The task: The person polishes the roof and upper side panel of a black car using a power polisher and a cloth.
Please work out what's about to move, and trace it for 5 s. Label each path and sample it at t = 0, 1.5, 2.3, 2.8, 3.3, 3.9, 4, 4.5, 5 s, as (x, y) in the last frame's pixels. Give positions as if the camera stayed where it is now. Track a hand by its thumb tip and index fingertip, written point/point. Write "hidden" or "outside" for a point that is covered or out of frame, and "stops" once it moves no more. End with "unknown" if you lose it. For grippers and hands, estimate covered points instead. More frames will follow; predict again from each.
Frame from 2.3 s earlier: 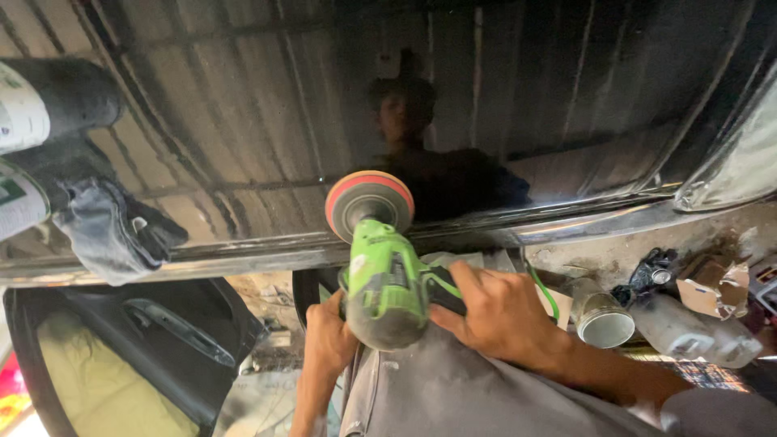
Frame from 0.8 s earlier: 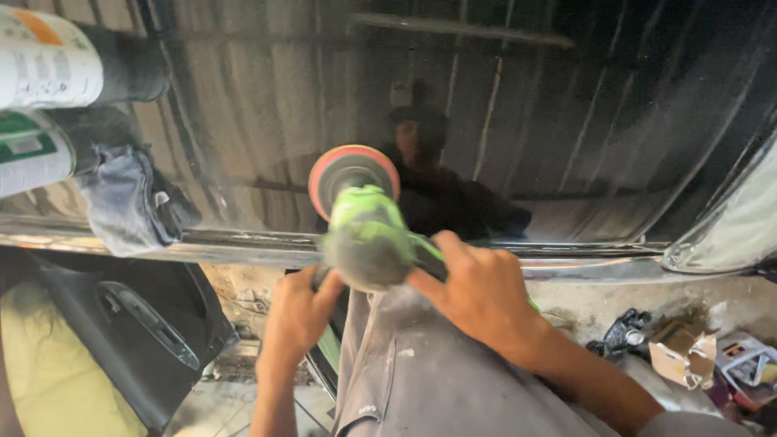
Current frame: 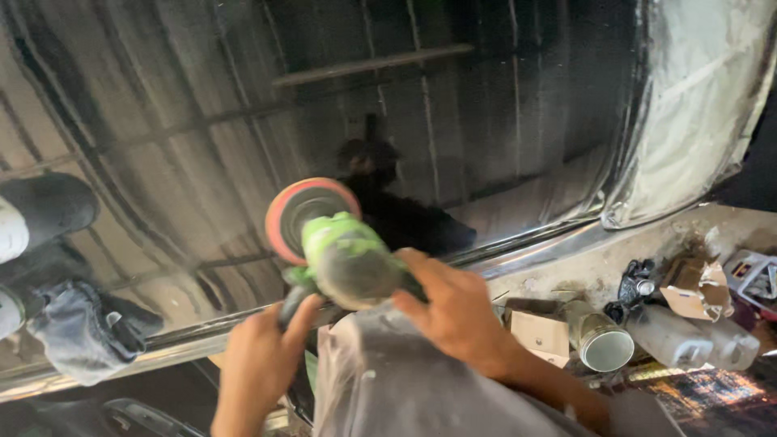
green power polisher with orange pad: (340, 249) (111, 273) (598, 114) (583, 96) (147, 134) (605, 34) (638, 27) (486, 0) (357, 28)
left hand: (315, 302)/(299, 317) (126, 327)/(139, 354) (565, 138)/(512, 159) (526, 124)/(485, 132) (129, 197)/(124, 234) (562, 62)/(503, 70) (592, 53)/(532, 58) (435, 47)/(371, 79) (325, 80)/(283, 124)
right hand: (395, 295)/(405, 251) (159, 306)/(170, 254) (629, 162)/(607, 184) (603, 144)/(583, 158) (200, 164)/(237, 152) (629, 80)/(605, 104) (660, 68)/(633, 99) (518, 44)/(523, 55) (402, 63)/(421, 57)

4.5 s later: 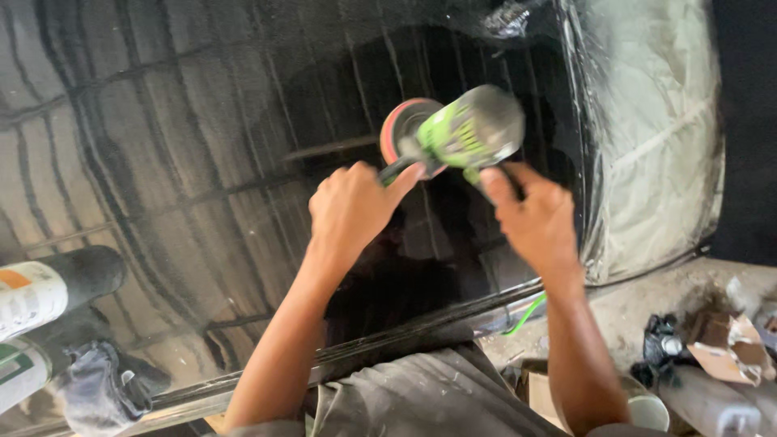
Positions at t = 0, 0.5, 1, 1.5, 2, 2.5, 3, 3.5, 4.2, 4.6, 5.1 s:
green power polisher with orange pad: (459, 134) (353, 159) (515, 112) (226, 165) (455, 71) (266, 58) (461, 31) (617, 85) (633, 215) (624, 292) (505, 339)
left hand: (419, 172)/(368, 193) (329, 203)/(296, 235) (485, 139)/(434, 144) (220, 213)/(202, 254) (420, 99)/(378, 112) (247, 98)/(210, 141) (428, 65)/(374, 74) (579, 104)/(534, 97) (594, 233)/(543, 225) (592, 302)/(545, 296) (470, 371)/(420, 379)
right hand: (488, 171)/(497, 170) (391, 190)/(409, 177) (542, 144)/(540, 154) (263, 184)/(296, 182) (479, 102)/(483, 129) (298, 80)/(326, 88) (489, 60)/(494, 99) (638, 110)/(623, 145) (653, 254)/(637, 274) (639, 331)/(618, 342) (531, 390)/(541, 376)

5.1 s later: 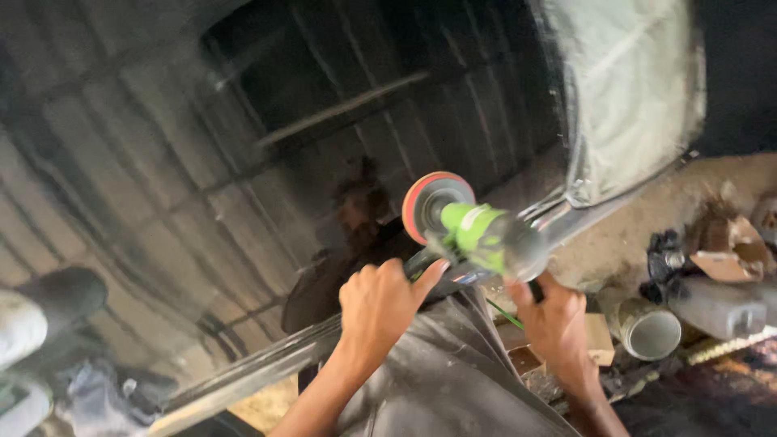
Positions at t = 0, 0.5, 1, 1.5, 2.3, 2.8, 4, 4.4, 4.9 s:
green power polisher with orange pad: (476, 233) (226, 337) (358, 218) (416, 202) (510, 120) (288, 143) (324, 43) (155, 72) (114, 48)
left hand: (442, 267)/(394, 289) (238, 380)/(236, 397) (335, 266)/(303, 298) (379, 246)/(343, 271) (475, 155)/(426, 177) (263, 202)/(241, 252) (291, 94)/(261, 131) (147, 125)/(138, 184) (109, 99)/(108, 164)
right hand: (509, 279)/(519, 268) (262, 371)/(286, 326) (410, 260)/(422, 237) (448, 243)/(467, 233) (545, 160)/(546, 164) (327, 179)/(355, 164) (358, 78)/(384, 91) (190, 91)/(246, 102) (144, 62)/(209, 77)

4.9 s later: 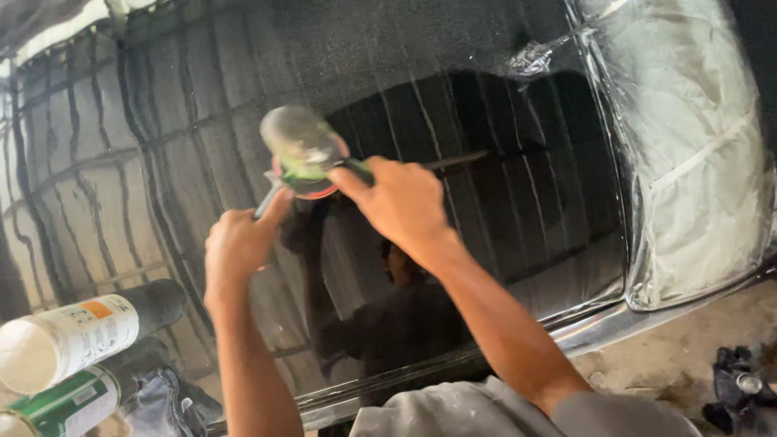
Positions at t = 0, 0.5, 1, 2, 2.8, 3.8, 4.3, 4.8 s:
green power polisher with orange pad: (303, 153) (493, 98) (686, 120) (635, 350) (500, 351) (654, 301) (559, 312) (377, 354)
left hand: (288, 191)/(267, 236) (460, 133)/(403, 152) (646, 136)/(603, 117) (603, 378)/(542, 383) (473, 402)/(435, 417) (602, 340)/(575, 316) (493, 359)/(463, 338) (338, 417)/(315, 412)
right hand: (335, 174)/(371, 179) (528, 128)/(539, 153) (716, 145)/(710, 187) (666, 408)/(658, 412) (552, 410)/(550, 383) (682, 341)/(668, 353) (587, 367)/(593, 378) (430, 412)/(442, 366)

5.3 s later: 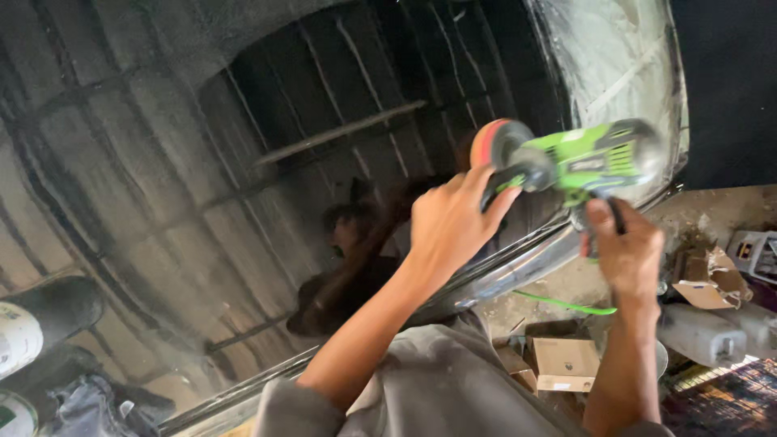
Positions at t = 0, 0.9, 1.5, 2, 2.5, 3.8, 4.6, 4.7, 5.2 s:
green power polisher with orange pad: (571, 160) (313, 201) (459, 128) (228, 205) (520, 75) outside (176, 145) (192, 155) (300, 147)
left hand: (517, 189)/(493, 170) (266, 283)/(242, 277) (401, 181)/(378, 174) (185, 288)/(166, 285) (460, 105)/(428, 112) (388, 43)/(366, 47) (164, 230)/(153, 232) (175, 232)/(164, 235) (254, 219)/(241, 213)
right hand: (594, 206)/(586, 206) (361, 245)/(382, 214) (495, 173)/(504, 171) (276, 244)/(300, 215) (540, 122)/(544, 126) (483, 46)/(491, 55) (227, 167)/(255, 147) (239, 176)/(265, 154) (335, 185)/(359, 163)

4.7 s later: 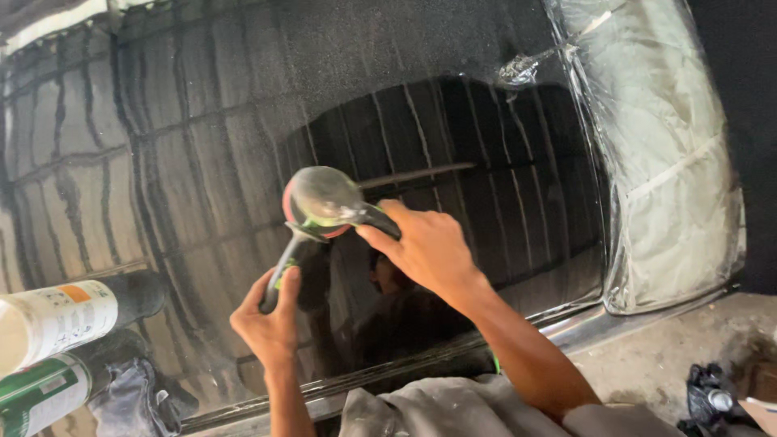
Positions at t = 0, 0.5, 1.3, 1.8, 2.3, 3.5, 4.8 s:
green power polisher with orange pad: (322, 204) (409, 208) (376, 290) (337, 351) (278, 376) (555, 324) (626, 160)
left hand: (292, 266)/(278, 264) (358, 265)/(344, 255) (334, 352)/(318, 341) (319, 418)/(306, 401) outside/(261, 428) (495, 374)/(475, 341) (568, 190)/(547, 188)
right hand: (362, 231)/(383, 212) (435, 247)/(458, 229) (407, 333)/(420, 309) (376, 393)/(376, 346) (317, 403)/(318, 357) (580, 374)/(573, 371) (643, 193)/(643, 211)

